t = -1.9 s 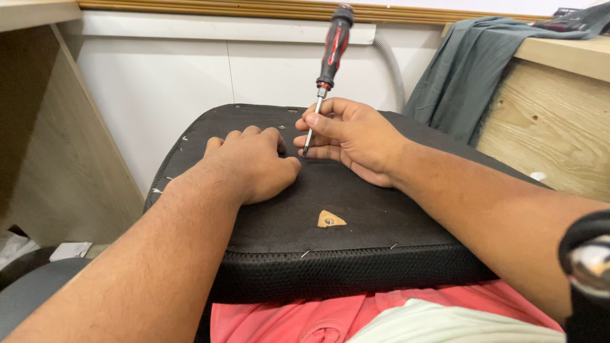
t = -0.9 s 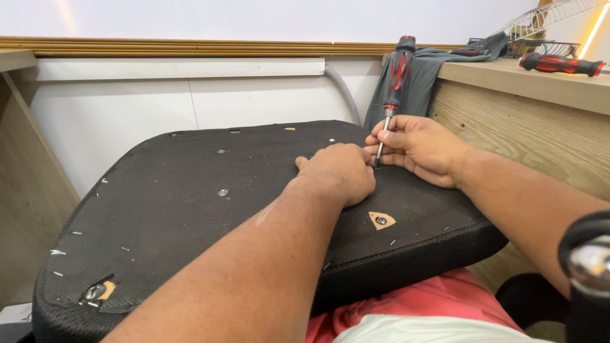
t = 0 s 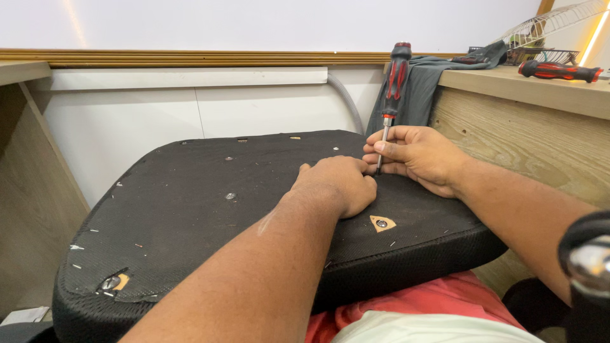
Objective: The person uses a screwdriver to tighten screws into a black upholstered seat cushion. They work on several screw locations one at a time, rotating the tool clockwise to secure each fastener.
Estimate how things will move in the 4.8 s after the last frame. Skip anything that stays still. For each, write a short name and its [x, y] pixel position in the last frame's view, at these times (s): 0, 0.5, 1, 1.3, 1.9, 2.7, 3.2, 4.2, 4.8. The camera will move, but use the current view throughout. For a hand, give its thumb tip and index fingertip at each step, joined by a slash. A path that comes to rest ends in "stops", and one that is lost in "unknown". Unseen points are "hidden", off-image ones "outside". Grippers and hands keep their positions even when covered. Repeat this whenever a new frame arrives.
right hand: [379, 142]/[370, 145] [380, 138]/[374, 139] [378, 142]/[373, 140] [381, 143]/[370, 138] [374, 145]/[371, 144] [377, 143]/[377, 138] stops

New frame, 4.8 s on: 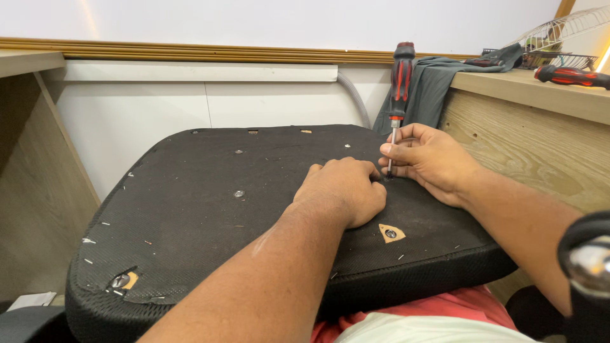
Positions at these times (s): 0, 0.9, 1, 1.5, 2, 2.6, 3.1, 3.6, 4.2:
right hand: [386, 145]/[389, 141] [390, 147]/[382, 142] [393, 144]/[383, 140] [391, 148]/[379, 143] [387, 154]/[377, 148] [383, 152]/[383, 149] [386, 148]/[376, 149] stops

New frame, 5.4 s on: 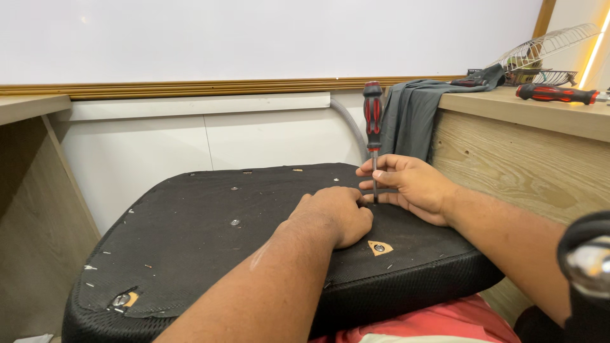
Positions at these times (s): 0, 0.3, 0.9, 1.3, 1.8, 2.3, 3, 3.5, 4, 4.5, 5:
red and black screwdriver: [374, 134] [374, 135] [374, 133] [376, 133] [379, 131] [381, 133] [380, 131] [374, 149] [363, 157] [356, 160] [365, 161]
black upholstered seat cushion: [267, 233] [267, 235] [266, 234] [265, 236] [266, 236] [267, 237] [286, 273] stops
left hand: [360, 218]/[361, 208] [361, 217]/[360, 208] [359, 216]/[362, 208] [360, 216]/[361, 208] [359, 217]/[360, 208] [365, 218]/[361, 206] [386, 255]/[360, 219] [373, 229]/[358, 233] [388, 231]/[374, 235] [391, 237]/[366, 240] [390, 216]/[380, 224]
right hand: [373, 170]/[362, 171] [375, 173]/[366, 172] [368, 173]/[367, 169] [368, 172]/[369, 170] [374, 172]/[368, 170] [375, 173]/[371, 170] [368, 171]/[363, 166] [364, 195]/[350, 191] [370, 195]/[349, 193] [367, 138]/[341, 161] [380, 128]/[346, 163]

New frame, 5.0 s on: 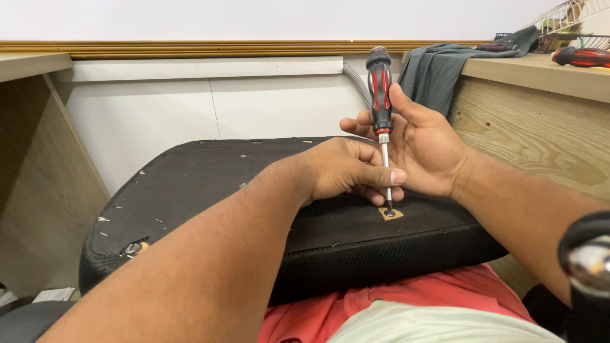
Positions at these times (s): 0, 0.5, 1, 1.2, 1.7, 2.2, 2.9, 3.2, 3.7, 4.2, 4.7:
red and black screwdriver: [382, 118] [375, 120] [379, 121] [378, 122] [384, 115] [394, 111] [394, 113] [400, 116] [404, 118] [422, 115] [411, 118]
left hand: [405, 174]/[394, 184] [395, 159]/[399, 163] [396, 161]/[401, 165] [402, 167]/[387, 170] [400, 165]/[399, 166] [407, 173]/[402, 177] [411, 177]/[403, 179] [416, 174]/[411, 174] [414, 184]/[407, 183] [403, 221]/[391, 212] [413, 212]/[383, 210]
right hand: [401, 85]/[362, 121] [388, 96]/[354, 132] [393, 102]/[366, 133] [386, 99]/[361, 137] [389, 110]/[370, 137] [405, 83]/[380, 130] [393, 100]/[375, 134] [387, 105]/[373, 134] [384, 109]/[370, 139] [395, 110]/[407, 131] [383, 130]/[374, 147]

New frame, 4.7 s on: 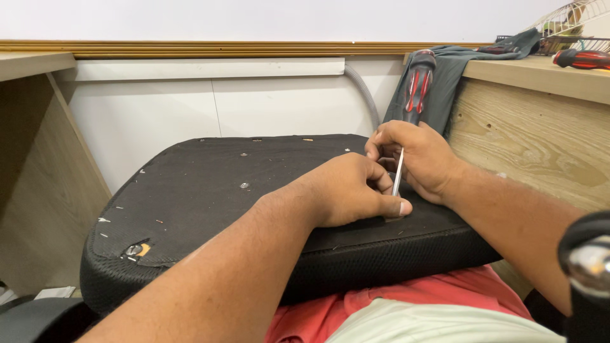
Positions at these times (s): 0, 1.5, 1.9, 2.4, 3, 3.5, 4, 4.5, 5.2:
red and black screwdriver: [410, 122] [411, 123] [401, 120] [393, 119] [388, 119] [388, 116] [388, 115] [392, 120] [373, 131]
left hand: [412, 215]/[382, 212] [406, 216]/[381, 216] [408, 212]/[391, 213] [412, 196]/[394, 194] [399, 168]/[401, 170] [398, 158]/[401, 164] [399, 162]/[401, 171] [408, 170]/[399, 174] [410, 180]/[398, 182]
right hand: [382, 133]/[373, 150] [382, 113]/[378, 147] [378, 115]/[365, 142] [393, 102]/[376, 120] [403, 95]/[373, 126] [385, 110]/[367, 135] [385, 108]/[363, 137] [391, 109]/[367, 137] [373, 117]/[352, 151]

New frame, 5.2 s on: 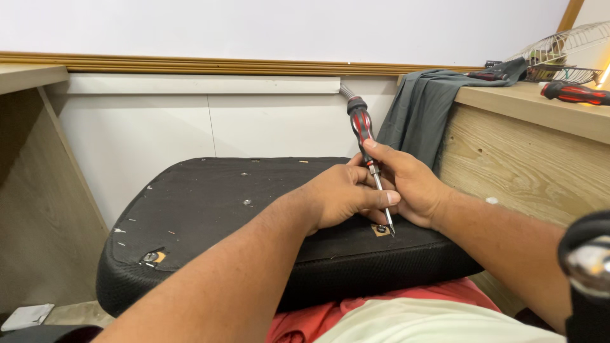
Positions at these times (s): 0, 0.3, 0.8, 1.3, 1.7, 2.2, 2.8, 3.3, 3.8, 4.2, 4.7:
red and black screwdriver: [368, 152] [383, 147] [383, 141] [379, 141] [385, 141] [379, 137] stops
left hand: [401, 195]/[390, 197] [403, 234]/[381, 228] [399, 218]/[369, 223] [395, 223]/[379, 228] [393, 224]/[372, 224] [391, 227]/[370, 225] [395, 201]/[390, 202] [390, 193]/[389, 193] [391, 191]/[385, 197] [394, 194]/[376, 199] [401, 202]/[374, 200]
right hand: [368, 139]/[350, 169] [383, 130]/[368, 156] [389, 124]/[369, 151] [384, 129]/[364, 155] [393, 125]/[369, 148] [387, 128]/[365, 152] [381, 136]/[358, 162] [381, 135]/[350, 161] [382, 132]/[352, 157] stops

